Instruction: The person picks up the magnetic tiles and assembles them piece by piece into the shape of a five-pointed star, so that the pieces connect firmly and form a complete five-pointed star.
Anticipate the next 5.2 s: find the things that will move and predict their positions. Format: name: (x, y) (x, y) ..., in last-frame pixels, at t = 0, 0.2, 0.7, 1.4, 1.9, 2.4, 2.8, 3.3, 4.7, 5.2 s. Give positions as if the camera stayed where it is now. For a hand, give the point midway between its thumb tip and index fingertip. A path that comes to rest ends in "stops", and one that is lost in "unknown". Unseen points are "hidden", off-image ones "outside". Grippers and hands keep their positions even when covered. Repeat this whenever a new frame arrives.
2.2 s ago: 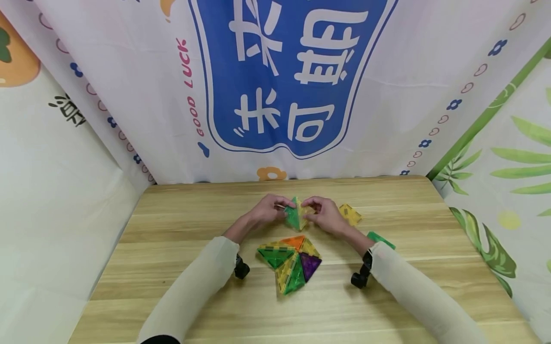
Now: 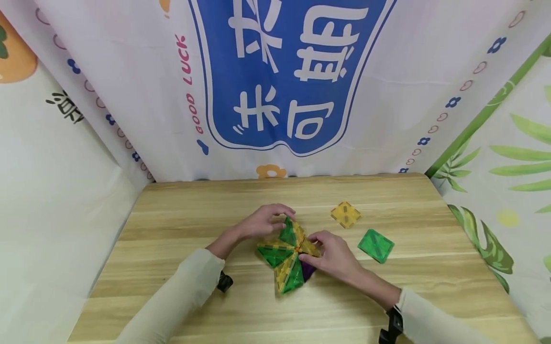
multicolored magnetic tile star assembly: (289, 261) (289, 261) (287, 259) (287, 245) (283, 243) (279, 240) stops
green and yellow triangle tile pair: (293, 232) (293, 232) (286, 233) (269, 233) (266, 229) stops
green triangle tile pair: (376, 246) (376, 246) (376, 246) (376, 246) (376, 246) (376, 246) (376, 246) (366, 244) (359, 249) (357, 251)
left hand: (283, 223) (286, 229) (280, 233) (260, 230) (265, 226) (307, 228) (339, 236) (353, 243) stops
right hand: (295, 248) (291, 251) (287, 253) (279, 235) (288, 228) (331, 228) (356, 233) (371, 237) (363, 248) (362, 250)

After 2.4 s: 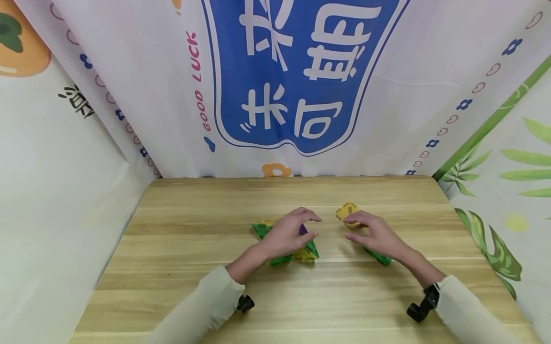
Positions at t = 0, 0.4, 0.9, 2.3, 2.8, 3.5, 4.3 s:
green triangle tile pair: (379, 253) (379, 253) (380, 247) (376, 251) (374, 253) (373, 256) (343, 241)
left hand: (312, 227) (345, 237) (358, 244) (361, 242) (360, 241) (357, 250) (329, 231)
right hand: (336, 229) (361, 234) (376, 239) (368, 249) (368, 252) (367, 255) (341, 238)

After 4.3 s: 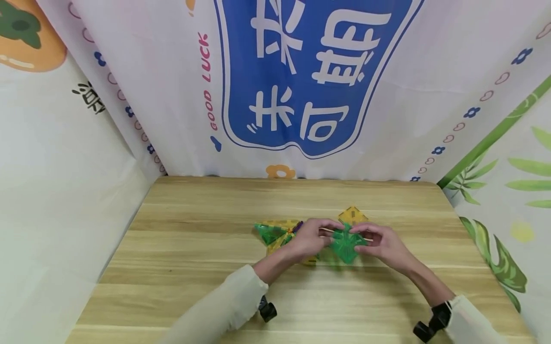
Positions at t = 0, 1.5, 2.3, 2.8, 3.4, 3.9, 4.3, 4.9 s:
green and yellow triangle tile pair: (273, 230) (273, 230) (273, 230) (271, 233) (269, 241) stops
green triangle tile pair: (347, 244) (291, 212) (290, 215) (291, 218) (276, 218) (273, 218) (267, 215) (267, 215)
left hand: (332, 234) (276, 203) (277, 208) (283, 216) (271, 217) (270, 217) (300, 210) (326, 208)
right hand: (344, 241) (288, 209) (293, 217) (296, 247) (302, 230) (304, 218) (334, 215) (348, 219)

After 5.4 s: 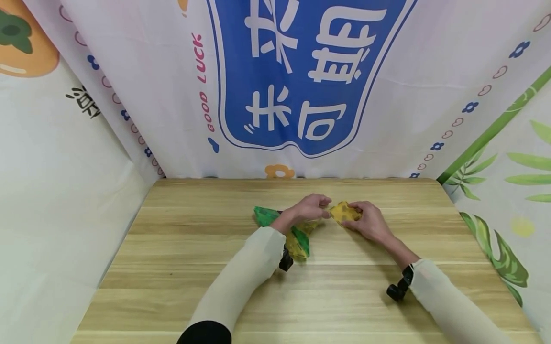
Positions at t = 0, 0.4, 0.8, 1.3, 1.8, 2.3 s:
yellow triangle tile pair: (345, 213) (342, 211) (340, 212) (338, 210) (328, 202) hidden
left hand: (323, 207) (324, 205) (323, 204) (321, 206) (313, 197) unknown
right hand: (338, 214) (334, 211) (332, 212) (330, 209) (324, 199) unknown

